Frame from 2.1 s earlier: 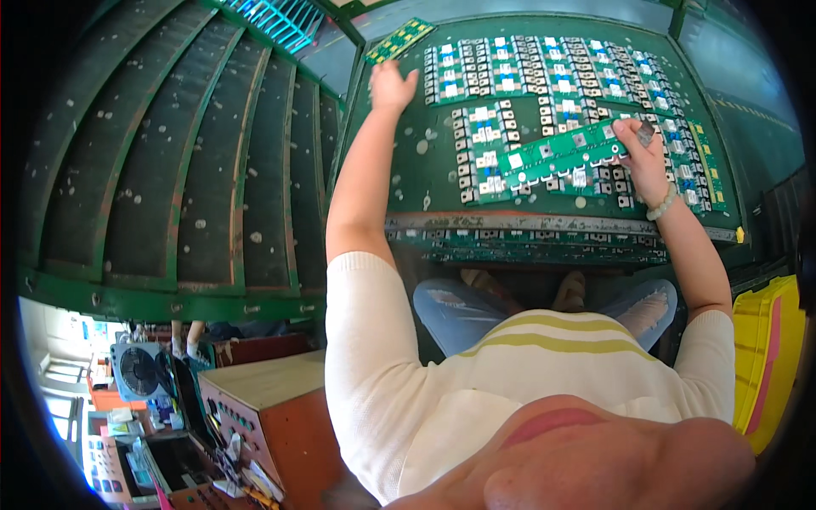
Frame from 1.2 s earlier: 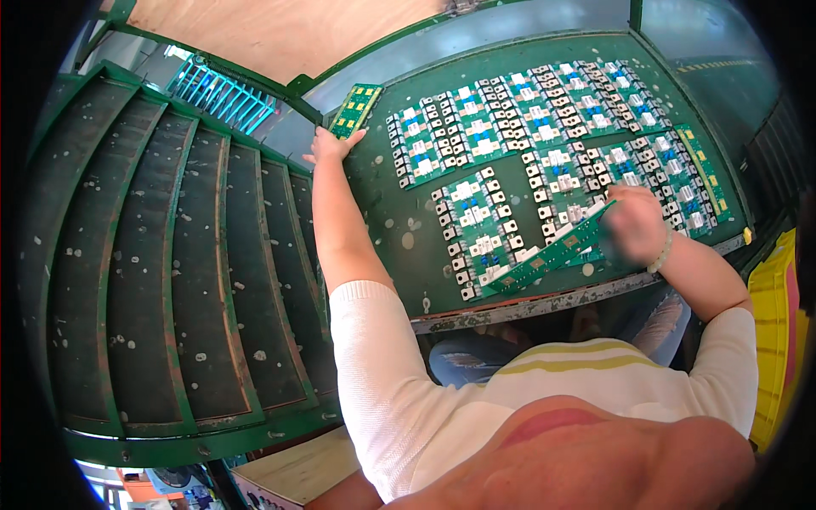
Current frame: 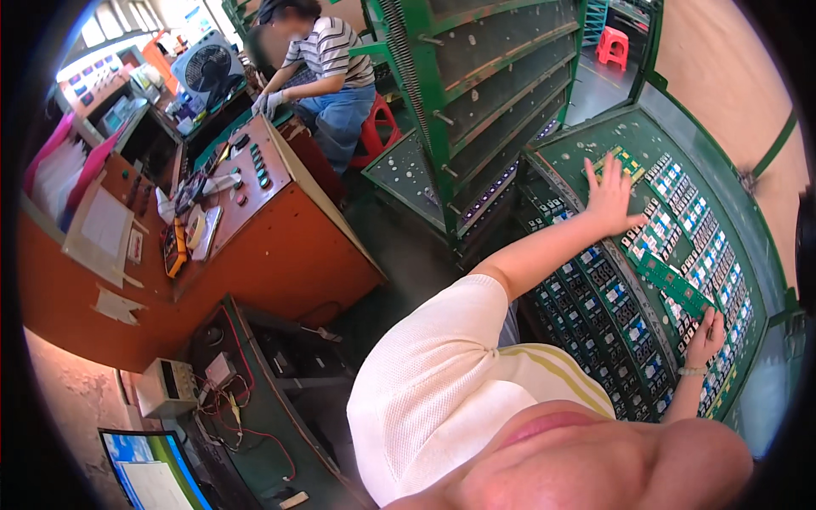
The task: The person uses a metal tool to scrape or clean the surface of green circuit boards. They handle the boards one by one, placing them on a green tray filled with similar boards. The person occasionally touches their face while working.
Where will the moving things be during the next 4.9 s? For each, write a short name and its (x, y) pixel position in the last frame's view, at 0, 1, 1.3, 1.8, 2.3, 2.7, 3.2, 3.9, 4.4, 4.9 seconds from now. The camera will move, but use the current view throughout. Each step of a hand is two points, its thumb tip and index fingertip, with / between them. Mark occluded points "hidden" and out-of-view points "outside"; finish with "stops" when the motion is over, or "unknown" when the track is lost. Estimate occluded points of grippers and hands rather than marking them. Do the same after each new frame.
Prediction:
long green circuit board with a row of transistors: (676, 286) (678, 282) (679, 284) (677, 285) (679, 287) (678, 285) (686, 284) (700, 294) stops
right hand: (710, 312)/(706, 312) (716, 307)/(710, 313) (716, 311)/(709, 317) (714, 310)/(707, 317) (714, 315)/(708, 319) (714, 312)/(708, 316) (722, 306)/(716, 308) (733, 312)/(732, 311) stops

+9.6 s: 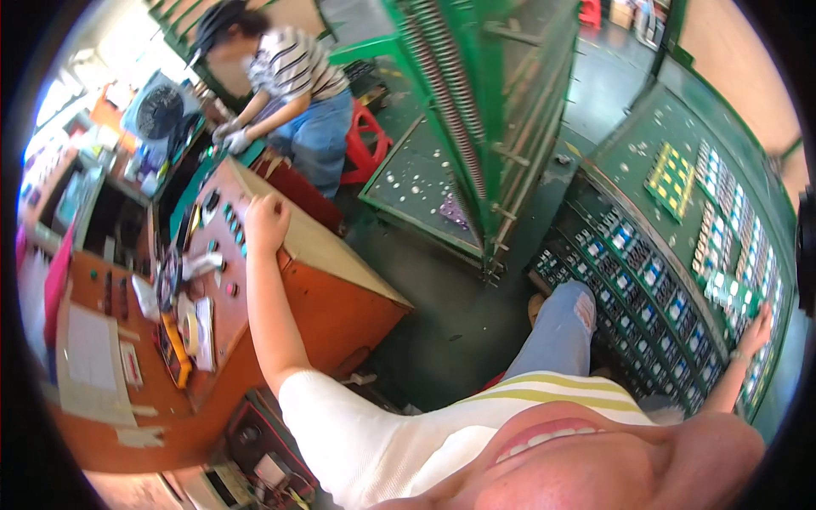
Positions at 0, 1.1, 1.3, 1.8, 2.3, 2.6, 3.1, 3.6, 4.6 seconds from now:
long green circuit board with a row of transistors: (736, 296) (722, 286) (723, 286) (727, 281) (725, 278) (728, 280) (734, 279) (777, 247) (773, 269)
flat metal scraper blade: hidden (756, 320) (759, 318) (761, 307) (759, 308) (763, 303) (768, 284) (787, 293) (783, 321)
left hand: (283, 205)/(276, 209) (306, 205)/(295, 202) (373, 220)/(359, 209) unknown
right hand: (764, 308)/(767, 302) (756, 307)/(757, 299) (756, 302)/(754, 297) (755, 295)/(752, 291) (755, 295)/(755, 288) (755, 293)/(756, 284) (760, 277)/(758, 270) (786, 276)/(782, 273) (782, 304)/(775, 299)

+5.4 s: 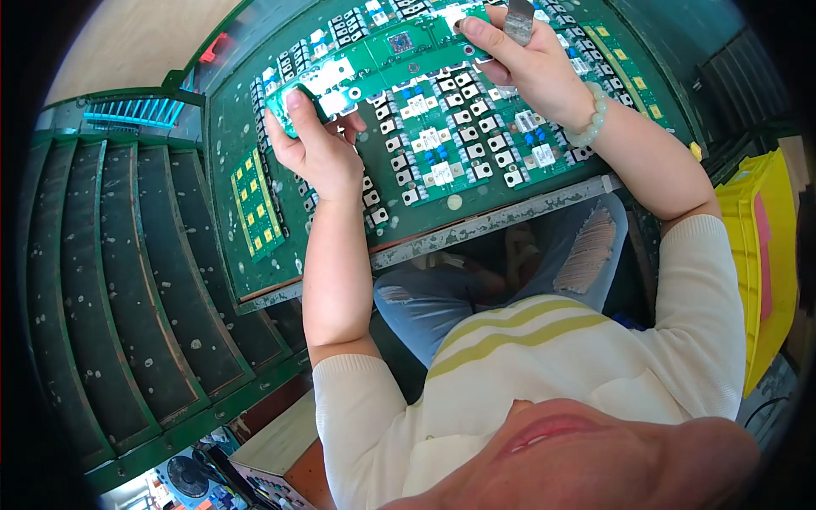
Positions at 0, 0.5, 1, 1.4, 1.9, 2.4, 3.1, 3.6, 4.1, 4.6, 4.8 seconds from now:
long green circuit board with a row of transistors: (375, 61) (373, 62) (374, 72) (374, 81) (372, 75) (373, 70) (371, 69) (356, 79) (353, 90) stops
flat metal scraper blade: (518, 27) (514, 26) (523, 42) (523, 51) (517, 46) (516, 31) (507, 29) (509, 37) (506, 52) stops
left hand: (289, 92)/(298, 89) (291, 86)/(303, 90) (284, 111)/(289, 93) (269, 131)/(288, 97) (269, 121)/(289, 95) (261, 125)/(295, 88) (250, 157)/(297, 85) (235, 159)/(287, 93) (231, 156)/(264, 95) stops
right hand: (466, 26)/(474, 47) (469, 30)/(468, 48) (470, 43)/(446, 30) (472, 53)/(445, 34) (467, 50)/(444, 38) (471, 23)/(471, 43) (479, 11)/(451, 33) (468, 57)/(449, 50) (450, 108)/(413, 32) (451, 100)/(414, 30) (448, 98)/(414, 27)

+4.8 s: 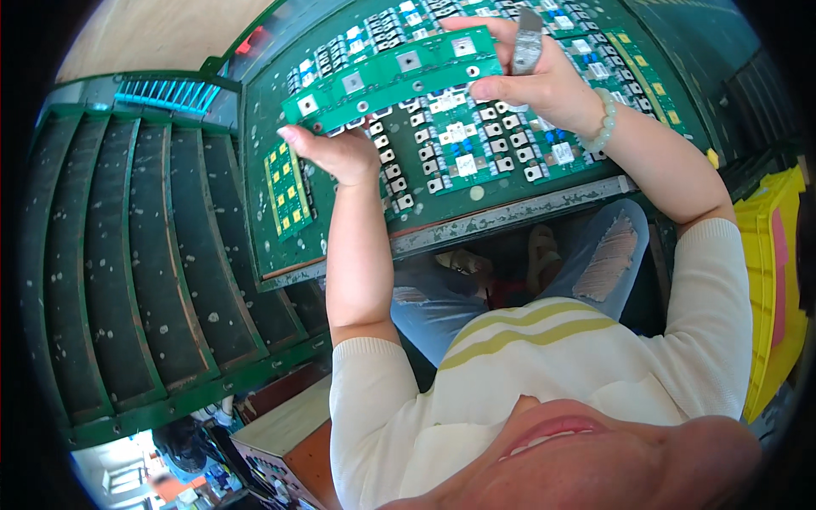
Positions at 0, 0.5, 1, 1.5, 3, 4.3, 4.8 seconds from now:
long green circuit board with a row of transistors: (385, 76) (391, 79) (392, 78) (392, 77) (409, 62) (424, 62) (431, 58)
flat metal scraper blade: (525, 48) (528, 45) (529, 43) (531, 41) (531, 19) (547, 11) (537, 16)
left hand: (270, 130)/(305, 80) (278, 139)/(309, 78) (277, 144)/(310, 81) (267, 156)/(303, 89) (301, 78)/(339, 76) (330, 81)/(359, 71) (333, 74)/(370, 60)
right hand: (474, 92)/(445, 26) (480, 74)/(455, 21) (482, 73)/(455, 22) (486, 62)/(458, 31) (494, 22)/(486, 34) (506, 12)/(494, 12) (498, 20)/(488, 20)

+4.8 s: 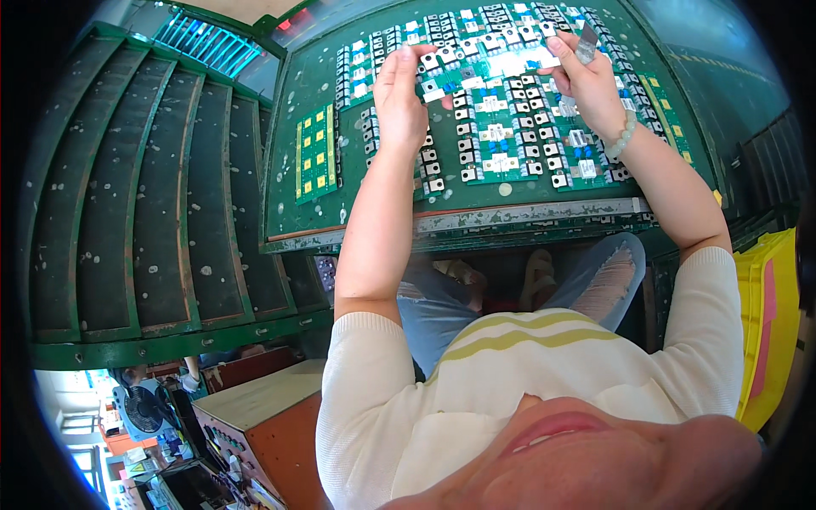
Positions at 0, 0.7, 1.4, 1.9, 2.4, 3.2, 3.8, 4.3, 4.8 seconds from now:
long green circuit board with a row of transistors: (488, 61) (480, 66) (481, 64) (493, 77) (478, 63) (478, 59) (468, 64) (479, 92) (487, 72)
flat metal scraper blade: (585, 47) (586, 52) (582, 56) (575, 56) (563, 47) (584, 52) (585, 64) (563, 67) (575, 59)
left hand: (400, 52)/(434, 50) (414, 52)/(426, 57) (423, 57)/(422, 63) (445, 65)/(438, 73) (421, 62)/(418, 68) (409, 59)/(406, 64) (365, 55)/(395, 59) (411, 58)/(422, 69) (382, 56)/(423, 54)
right hand: (551, 43)/(542, 42) (551, 44)/(541, 43) (547, 49)/(540, 46) (527, 60)/(540, 58) (522, 64)/(523, 41) (547, 48)/(542, 41) (547, 63)/(537, 53) (520, 81)/(520, 74) (530, 63)/(533, 73)

